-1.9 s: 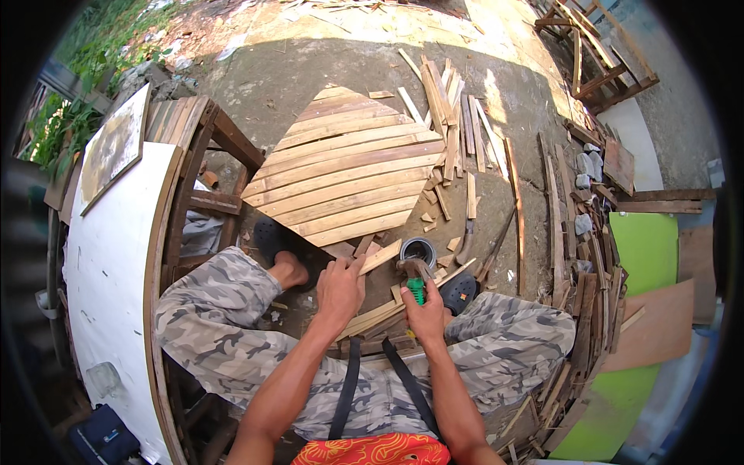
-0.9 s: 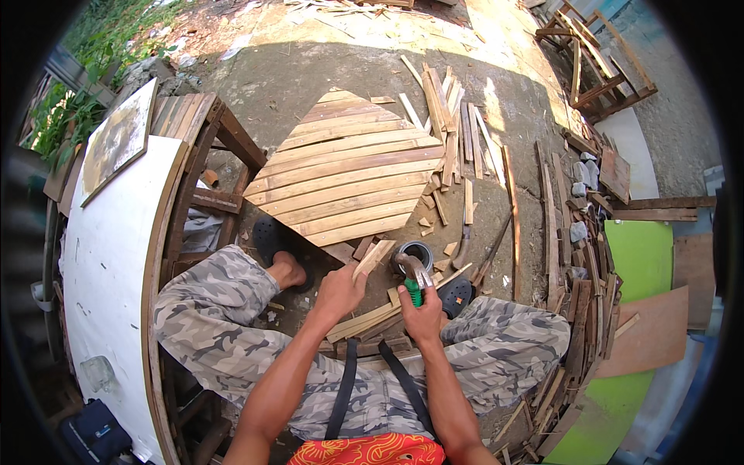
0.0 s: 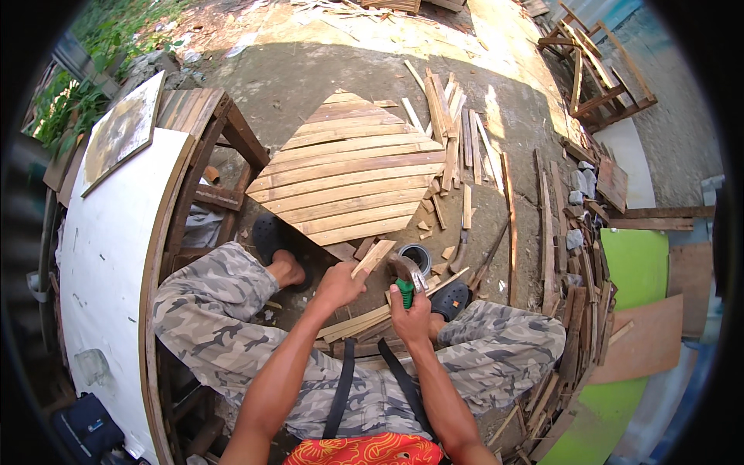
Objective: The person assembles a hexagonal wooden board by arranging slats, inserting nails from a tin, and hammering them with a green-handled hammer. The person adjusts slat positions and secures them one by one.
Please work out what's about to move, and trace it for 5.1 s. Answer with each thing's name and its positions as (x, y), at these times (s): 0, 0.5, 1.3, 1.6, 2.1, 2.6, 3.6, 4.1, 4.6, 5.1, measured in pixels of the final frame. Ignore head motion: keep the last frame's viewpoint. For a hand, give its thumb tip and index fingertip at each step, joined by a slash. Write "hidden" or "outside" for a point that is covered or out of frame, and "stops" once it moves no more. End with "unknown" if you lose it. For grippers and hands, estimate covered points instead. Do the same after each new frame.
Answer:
green-handled claw hammer: (406, 289) (406, 285) (418, 284) (422, 282) (402, 274) (419, 269) (428, 269) (438, 271) (417, 285) (421, 291)
left hand: (368, 270)/(364, 275) (368, 270)/(364, 282) (370, 269)/(361, 287) (370, 268)/(362, 288) (372, 266)/(362, 285) (370, 267)/(361, 284) (370, 270)/(356, 289) (367, 272)/(352, 288) (363, 262)/(354, 282) (367, 251)/(366, 273)
right hand: (392, 287)/(400, 283) (394, 283)/(400, 279) (400, 276)/(406, 271) (401, 278)/(407, 277) (398, 270)/(406, 268) (406, 263)/(407, 269) (412, 265)/(413, 267) (418, 265)/(417, 264) (405, 277)/(405, 276) (409, 285)/(410, 284)

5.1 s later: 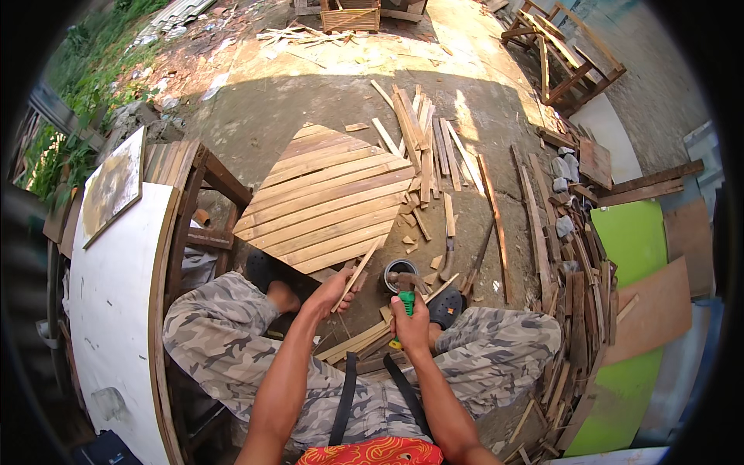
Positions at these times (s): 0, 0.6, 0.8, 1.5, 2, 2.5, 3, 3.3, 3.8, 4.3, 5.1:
green-handled claw hammer: (407, 301) (405, 308) (403, 312) (390, 273) (371, 264) (366, 267) (368, 259) (360, 264) (346, 257) (333, 259) (333, 253)
short light wooden slat: (356, 274) (360, 260) (379, 275) (368, 282) (357, 276) (356, 277) hidden hidden hidden (361, 255) (367, 261)
left hand: (352, 271)/(354, 291) (360, 274)/(358, 279) (367, 282)/(364, 273) (356, 283)/(347, 271) (350, 285)/(338, 269) (349, 284)/(334, 266) (375, 265)/(363, 256) (369, 268)/(358, 260) (359, 264)/(344, 261) (347, 262)/(336, 257) (353, 253)/(343, 255)
right hand: (394, 297)/(396, 296) (398, 301)/(398, 301) (393, 312)/(399, 307) (389, 273)/(387, 274) (371, 262)/(370, 268) (365, 266)/(373, 271) (366, 192)/(365, 194) (378, 176)/(357, 175) (359, 200)/(345, 181) (398, 163)/(387, 128) (348, 237)/(345, 220)

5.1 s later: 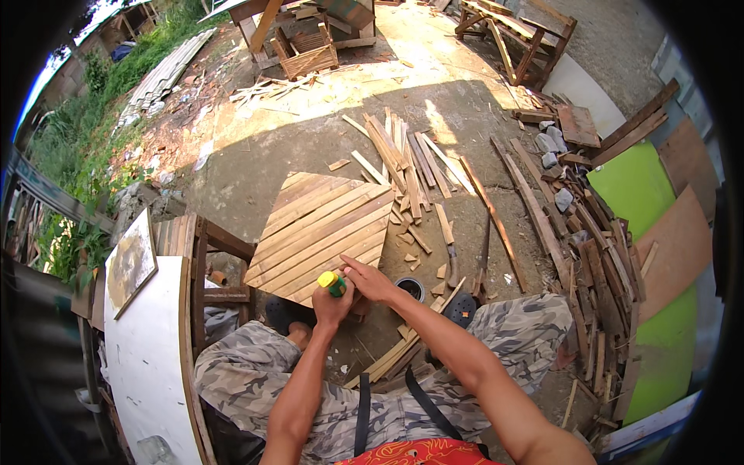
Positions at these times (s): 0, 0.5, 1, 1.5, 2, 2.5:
green-handled claw hammer: (335, 286) (346, 296) (343, 299) (314, 303) (323, 296) (311, 287)
short light wooden slat: (368, 287) (372, 290) (371, 289) (364, 291) (355, 297) (351, 288)
left hand: (352, 283)/(344, 287) (359, 287)/(352, 289) (354, 291)/(346, 293) (344, 285)/(338, 289) (341, 294)/(331, 293) (325, 281)/(324, 290)
right hand: (346, 269)/(342, 254) (380, 247)/(375, 237) (344, 230)/(335, 204) (305, 252)/(287, 224) (335, 237)/(323, 205) (404, 253)/(403, 239)

